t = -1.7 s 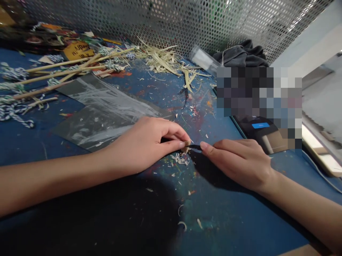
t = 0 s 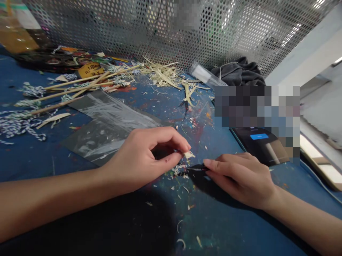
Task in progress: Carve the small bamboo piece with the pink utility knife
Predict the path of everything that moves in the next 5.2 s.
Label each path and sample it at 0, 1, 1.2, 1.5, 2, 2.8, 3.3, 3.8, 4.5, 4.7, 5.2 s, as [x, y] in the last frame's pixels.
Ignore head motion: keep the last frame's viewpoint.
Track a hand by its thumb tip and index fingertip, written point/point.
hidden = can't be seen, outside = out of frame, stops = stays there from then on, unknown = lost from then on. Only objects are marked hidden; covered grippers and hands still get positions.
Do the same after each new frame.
small bamboo piece: [189, 154] [184, 167] stops
pink utility knife with dark blade: [199, 167] [196, 164] [196, 164] [195, 163] [194, 165] [194, 163] [191, 163] [190, 165] [195, 164] [194, 165] [192, 163]
left hand: [180, 152]/[187, 157] [183, 161]/[184, 165] [183, 161]/[183, 165] [184, 160]/[182, 167] [183, 160]/[180, 169] [178, 161]/[184, 165] stops
right hand: [210, 171]/[203, 165] [213, 168]/[202, 164] [215, 168]/[203, 165] [213, 171]/[200, 164] [205, 173]/[208, 180] [210, 168]/[201, 167] [209, 175]/[198, 170] [201, 173]/[203, 180] [213, 171]/[203, 170] [212, 170]/[202, 168] [210, 173]/[199, 169]

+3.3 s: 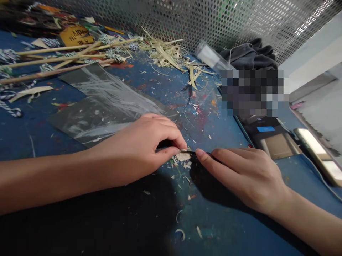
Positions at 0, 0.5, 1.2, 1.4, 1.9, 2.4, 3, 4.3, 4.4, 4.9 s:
pink utility knife with dark blade: [193, 152] [191, 154] [197, 153] [196, 154] [194, 151] [192, 152] [195, 157] [211, 139] [208, 143] [193, 147]
left hand: [180, 149]/[184, 153] [179, 147]/[184, 153] [177, 147]/[184, 153] [178, 147]/[184, 153] [178, 147]/[183, 153] [178, 147]/[183, 153] [177, 146]/[182, 153] [182, 143]/[187, 147] [181, 143]/[184, 148] [177, 143]/[175, 149]
right hand: [214, 165]/[200, 159] [203, 163]/[204, 170] [217, 161]/[206, 159] [216, 160]/[205, 158] [214, 163]/[201, 159] [205, 162]/[202, 164] [207, 159]/[207, 164] [219, 145]/[216, 142] [217, 148]/[214, 145] [209, 158]/[199, 150]

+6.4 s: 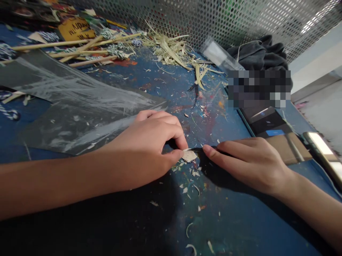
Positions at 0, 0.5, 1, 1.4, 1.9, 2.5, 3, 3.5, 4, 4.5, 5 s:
small bamboo piece: [189, 155] [187, 157] [187, 149] [188, 146] [187, 148] stops
pink utility knife with dark blade: [200, 149] [196, 151] [203, 149] [200, 145] [198, 143] [199, 146] [198, 144] stops
left hand: [182, 150]/[181, 154] [179, 151]/[180, 156] [180, 144]/[180, 149] [182, 143]/[180, 149] [180, 144]/[178, 150] [179, 144]/[177, 149] [179, 144]/[178, 147] [178, 143]/[179, 146] [180, 143]/[182, 146] stops
right hand: [217, 158]/[204, 154] [214, 155]/[201, 152] [218, 151]/[206, 145] [213, 147]/[205, 147] [211, 148]/[202, 144] [211, 152]/[202, 145] [210, 147]/[204, 149] [210, 148]/[201, 148] [213, 148]/[204, 145] [216, 148]/[202, 144] [216, 148]/[200, 146]

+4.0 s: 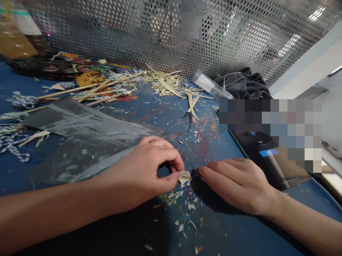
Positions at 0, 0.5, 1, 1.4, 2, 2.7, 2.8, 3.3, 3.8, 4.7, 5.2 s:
small bamboo piece: [184, 178] [184, 177] [184, 178] [184, 177] [183, 177] [183, 166] [183, 165] [183, 171] stops
left hand: [178, 172]/[179, 176] [179, 172]/[180, 175] [179, 171]/[182, 176] [180, 172]/[181, 176] [179, 171]/[183, 173] [178, 160]/[193, 154] [178, 161]/[195, 159] [183, 170]/[184, 172] [183, 166]/[181, 169] [178, 168]/[182, 174] [178, 169]/[179, 174]
right hand: [210, 177]/[201, 173] [213, 176]/[199, 173] [212, 177]/[198, 174] [205, 181]/[199, 186] [208, 182]/[201, 180] [207, 181]/[202, 180] [207, 181]/[201, 178] [208, 182]/[198, 175] [208, 180]/[196, 172] [211, 179]/[196, 169] [202, 175]/[196, 173]

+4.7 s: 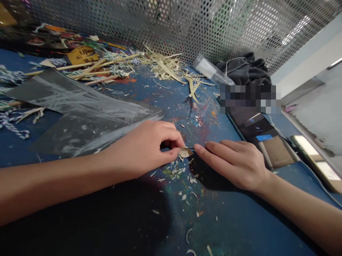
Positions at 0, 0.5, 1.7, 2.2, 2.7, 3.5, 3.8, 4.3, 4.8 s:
left hand: [179, 148]/[182, 154] [178, 149]/[180, 154] [181, 150]/[182, 149] [180, 145]/[182, 146] [184, 146]/[180, 148] [185, 149]/[185, 151] [181, 149]/[181, 152] stops
right hand: [211, 156]/[196, 149] [202, 154]/[196, 153] [202, 153]/[195, 151] [204, 150]/[194, 146] [203, 149]/[194, 146] [210, 153]/[197, 148] [212, 155]/[197, 147] [212, 152]/[197, 147] [213, 154]/[201, 151]

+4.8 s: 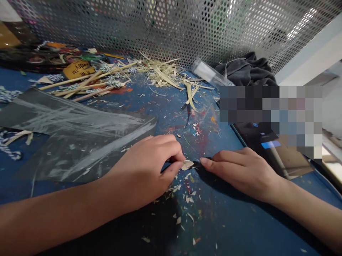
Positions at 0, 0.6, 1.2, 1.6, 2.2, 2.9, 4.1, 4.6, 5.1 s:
pink utility knife with dark blade: [197, 163] [193, 162] [196, 163] [193, 159] [192, 161] [194, 164] [191, 161] [198, 156] [202, 159]
left hand: [179, 162]/[178, 168] [177, 161]/[178, 169] [179, 161]/[177, 167] [184, 160]/[180, 166] [179, 159]/[178, 168] [180, 163]/[178, 171] [174, 168]/[166, 179] [181, 165]/[169, 177] [188, 162]/[169, 177]
right hand: [213, 168]/[200, 163] [213, 167]/[199, 163] [214, 167]/[200, 161] [210, 164]/[200, 159] [206, 165]/[199, 169] [210, 170]/[200, 171] [207, 168]/[197, 163] [210, 162]/[201, 158] [215, 163]/[204, 158]

